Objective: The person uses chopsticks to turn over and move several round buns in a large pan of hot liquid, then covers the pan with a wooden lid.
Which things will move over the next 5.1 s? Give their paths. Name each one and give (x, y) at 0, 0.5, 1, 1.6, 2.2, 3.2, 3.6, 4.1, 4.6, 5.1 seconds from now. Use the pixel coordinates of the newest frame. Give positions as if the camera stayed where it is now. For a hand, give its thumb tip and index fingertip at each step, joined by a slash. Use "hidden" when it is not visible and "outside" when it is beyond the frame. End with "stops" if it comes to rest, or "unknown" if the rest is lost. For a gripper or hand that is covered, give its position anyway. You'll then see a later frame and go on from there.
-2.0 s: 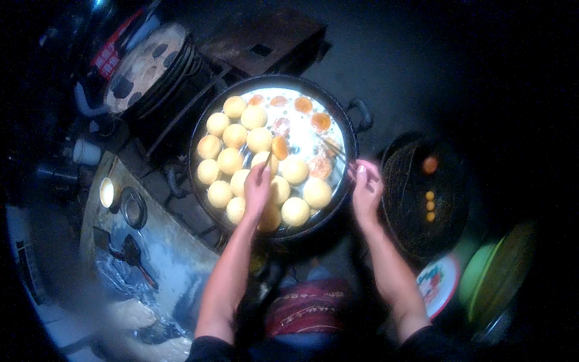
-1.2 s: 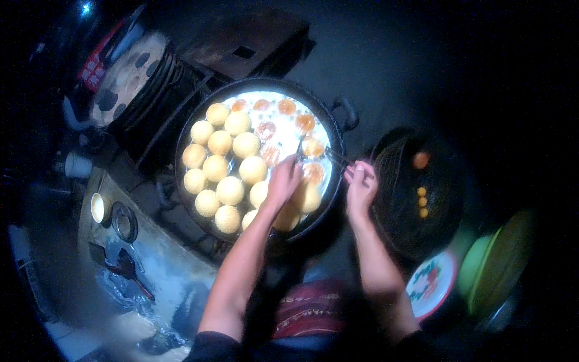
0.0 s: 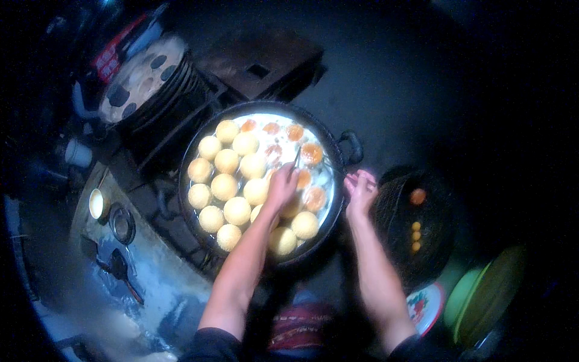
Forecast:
pair of dark chopsticks: (317, 176) (306, 166) (308, 168) (298, 162) (333, 151) (302, 131) (301, 132) (283, 123) (281, 127) (264, 113)
single dark chopstick: (297, 157) (289, 175) (258, 162) (258, 171) (281, 138) (261, 143) (256, 137) (260, 145) (236, 131) (238, 136)
flat browned bun: (311, 154) (293, 159) (302, 151) (302, 151) (302, 151) (302, 151) hidden hidden hidden hidden
flat browned bun: (295, 132) (295, 132) (295, 132) (295, 132) (295, 132) (287, 141) (285, 139) (285, 139) hidden hidden
flat browned bun: (271, 129) (271, 129) (271, 129) (271, 129) (271, 129) (271, 129) (269, 130) (272, 131) (297, 136) (297, 136)
left hand: (295, 171)/(293, 164) (285, 181)/(287, 176) (267, 181)/(261, 172) (254, 178)/(255, 175) (283, 150)/(280, 144) (266, 160)/(263, 152) (258, 146)/(255, 142) (258, 154)/(257, 151) (240, 134)/(238, 133) (236, 142)/(237, 140)
right hand: (362, 173)/(358, 170) (330, 175)/(326, 171) (323, 169)/(319, 166) (323, 169)/(317, 165) (346, 146)/(342, 143) (322, 133)/(318, 132) (324, 127)/(320, 126) (304, 125)/(299, 123) (304, 118)/(300, 118) (278, 115)/(275, 114)

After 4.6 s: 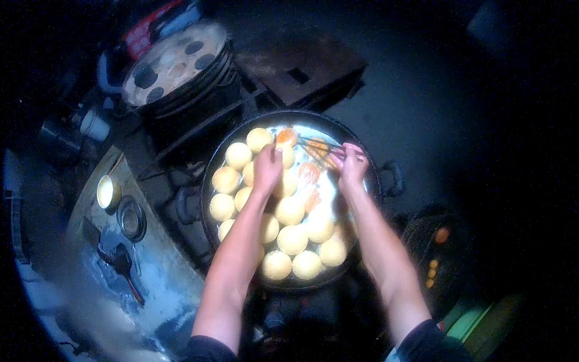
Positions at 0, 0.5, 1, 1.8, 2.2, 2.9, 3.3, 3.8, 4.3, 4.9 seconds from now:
pair of dark chopsticks: (323, 148) (313, 134) (327, 143) (365, 226) (348, 279) (349, 274) (373, 240) (366, 250) (349, 219) (356, 181)
single dark chopstick: (274, 144) (276, 150) (309, 242) (285, 293) (271, 300) (274, 303) (259, 303) (278, 305) (270, 309) (280, 308)
flat browned bun: (309, 173) (309, 173) (309, 173) (309, 173) (309, 173) (309, 173) (309, 173) (309, 173) (335, 199) (339, 222)
flat browned bun: (317, 149) (317, 149) (317, 149) (317, 149) (317, 149) (317, 149) (317, 149) (317, 149) (317, 149) (341, 169)
flat browned bun: (287, 138) (290, 136) (320, 146) stops
left hand: (279, 149)/(276, 146) (274, 155)/(274, 153) (297, 256)/(303, 245) (273, 306)/(278, 293) (265, 318)/(267, 304) (267, 317)/(268, 306) (259, 320)/(257, 307) (269, 322)/(270, 311) (265, 330)/(265, 318) (276, 326)/(275, 314)
right hand: (349, 145)/(344, 143) (328, 140)/(324, 137) (344, 151)/(342, 147) (379, 237)/(378, 231) (362, 294)/(360, 287) (359, 285)/(359, 280) (381, 252)/(380, 245) (379, 255)/(378, 249) (361, 231)/(360, 224) (366, 189)/(363, 184)

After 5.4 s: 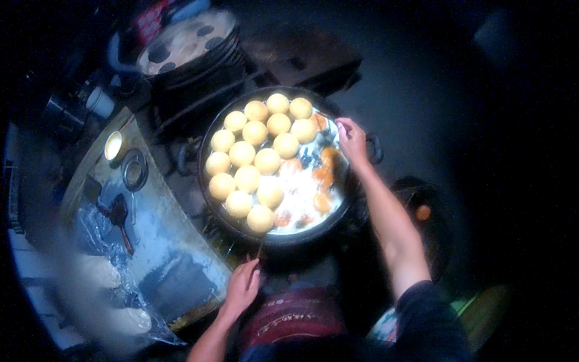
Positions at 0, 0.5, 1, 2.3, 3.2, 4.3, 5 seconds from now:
pair of dark chopsticks: (331, 122) (340, 136) (303, 168) (316, 222) (280, 213) (294, 168) (292, 174)
single dark chopstick: (260, 252) (255, 250) (257, 248) (233, 243) (229, 240) (220, 214) (231, 221)
flat browned bun: (318, 122) (321, 140) (321, 144) (321, 144) (321, 144) hidden hidden
left hand: (258, 273)/(257, 261) (254, 269)/(253, 258) (251, 268)/(252, 258) (231, 257)/(232, 250) (228, 254)/(229, 246) (224, 239)/(221, 227) (234, 242)/(232, 231)
right hand: (340, 125)/(338, 122) (348, 132)/(348, 130) (316, 174)/(315, 170) (330, 239)/(330, 233) (302, 230)/(299, 224) (311, 183)/(309, 177) (304, 189)/(302, 183)

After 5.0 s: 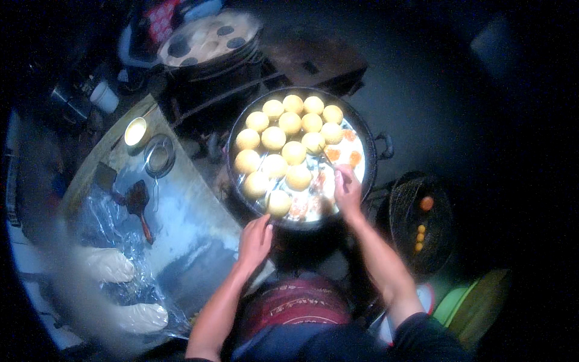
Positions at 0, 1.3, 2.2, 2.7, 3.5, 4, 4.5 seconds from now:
pair of dark chopsticks: (327, 159) (354, 132) (333, 103) (328, 113) (316, 108) (301, 114) (304, 113)
single dark chopstick: (267, 205) (273, 164) (296, 166) (291, 170) (293, 150) (268, 152) (257, 133)
round yellow bun: (332, 115) (332, 115) (317, 100) (312, 101) (294, 100) (289, 100) (278, 104)
round yellow bun: (331, 133) (332, 129) (310, 118) (304, 117) (300, 116) (285, 129) (285, 129)
left hand: (270, 226)/(267, 216) (277, 191)/(272, 178) (300, 182)/(297, 172) (295, 192)/(292, 180) (293, 170)/(290, 159) (273, 172)/(269, 162) (264, 155)/(260, 146)
right hand: (339, 173)/(337, 168) (365, 143)/(362, 139) (349, 109)/(347, 106) (344, 122)/(341, 119) (332, 115)/(330, 113) (311, 122)/(309, 118) (315, 121)/(313, 118)

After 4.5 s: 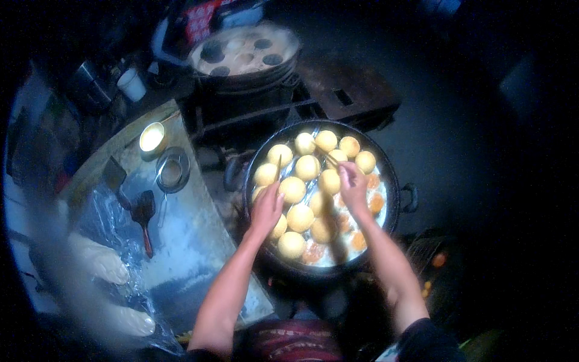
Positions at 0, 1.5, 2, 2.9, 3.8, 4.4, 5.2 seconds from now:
single dark chopstick: (278, 170) (276, 184) (265, 186) (267, 193) (278, 225) (273, 199) (272, 189)
round yellow bun: (305, 143) (319, 152) (308, 152) (311, 152) (310, 153) (311, 151) (308, 149)
left hand: (281, 195)/(278, 184) (276, 210)/(272, 197) (267, 211)/(263, 199) (267, 221)/(263, 209) (277, 245)/(274, 232) (272, 220)/(271, 209) (273, 214)/(269, 201)
right hand: (340, 169)/(339, 165) (349, 170)/(348, 167) (342, 172)/(340, 168) (349, 171)/(345, 168) (346, 172)/(343, 168) (347, 172)/(345, 168) (353, 168)/(349, 164)

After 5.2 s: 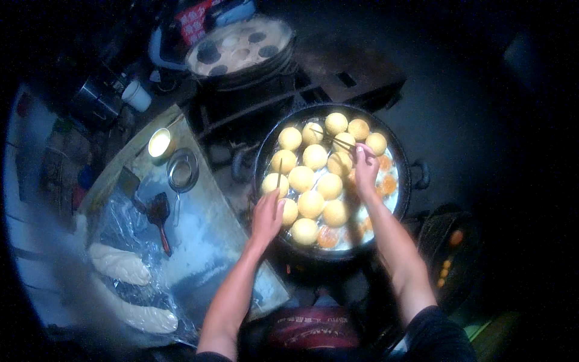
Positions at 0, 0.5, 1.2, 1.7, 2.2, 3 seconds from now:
pair of dark chopsticks: (338, 140) (331, 138) (325, 151) (331, 173) (327, 197) (317, 240)
single dark chopstick: (280, 176) (274, 176) (304, 138) stops
round yellow bun: (312, 133) (308, 133) (301, 136) (303, 140) stops
left hand: (282, 201)/(278, 189) (278, 201)/(274, 190) (302, 157)/(300, 146) (301, 160)/(300, 150) (299, 162)/(298, 152) (295, 161)/(297, 152)
right hand: (359, 148)/(355, 145) (350, 145)/(347, 142) (339, 153)/(337, 148) (341, 189)/(340, 182) (330, 207)/(330, 198) (330, 261)/(329, 252)

